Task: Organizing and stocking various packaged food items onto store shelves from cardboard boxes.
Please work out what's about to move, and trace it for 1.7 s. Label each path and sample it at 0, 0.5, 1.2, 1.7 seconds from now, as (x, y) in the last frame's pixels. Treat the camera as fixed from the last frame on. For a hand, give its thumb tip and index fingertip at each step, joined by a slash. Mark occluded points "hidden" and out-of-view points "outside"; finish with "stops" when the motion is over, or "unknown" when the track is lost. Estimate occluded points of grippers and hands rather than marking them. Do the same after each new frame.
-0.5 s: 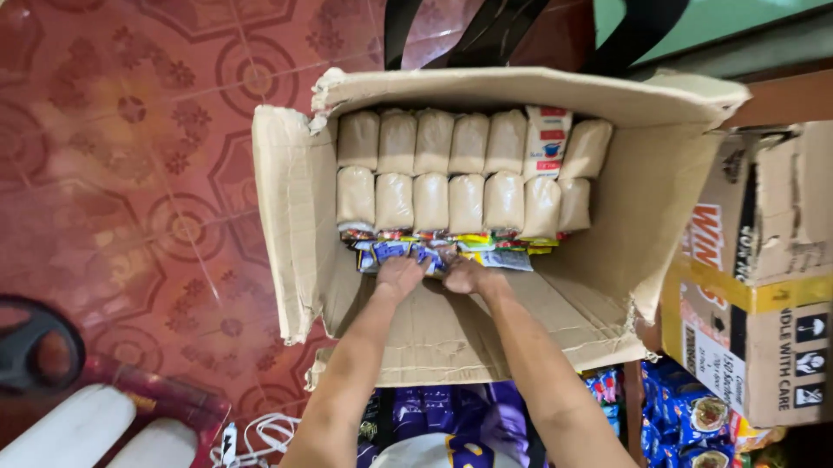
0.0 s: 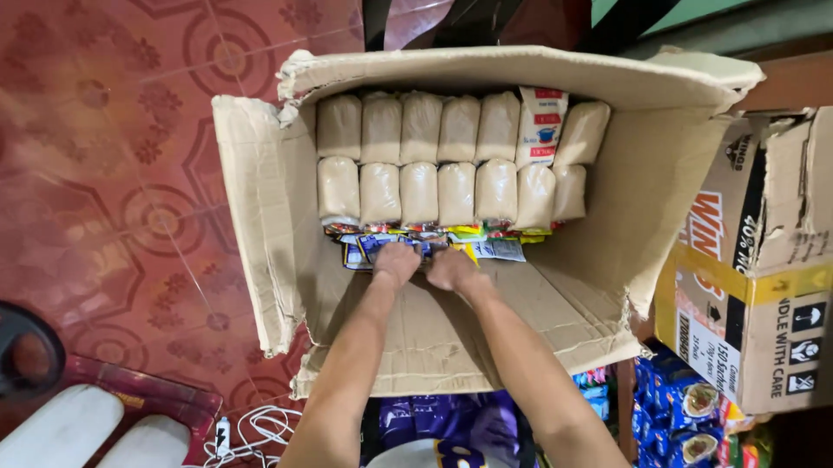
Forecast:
blue and white sachet strip: (397, 248) (416, 265) (465, 303) hidden
left hand: (412, 256)/(411, 252) (423, 285)/(423, 244) (539, 306)/(529, 301) outside/(732, 456)
right hand: (434, 270)/(441, 271) (460, 274)/(459, 265) (613, 327)/(594, 329) outside

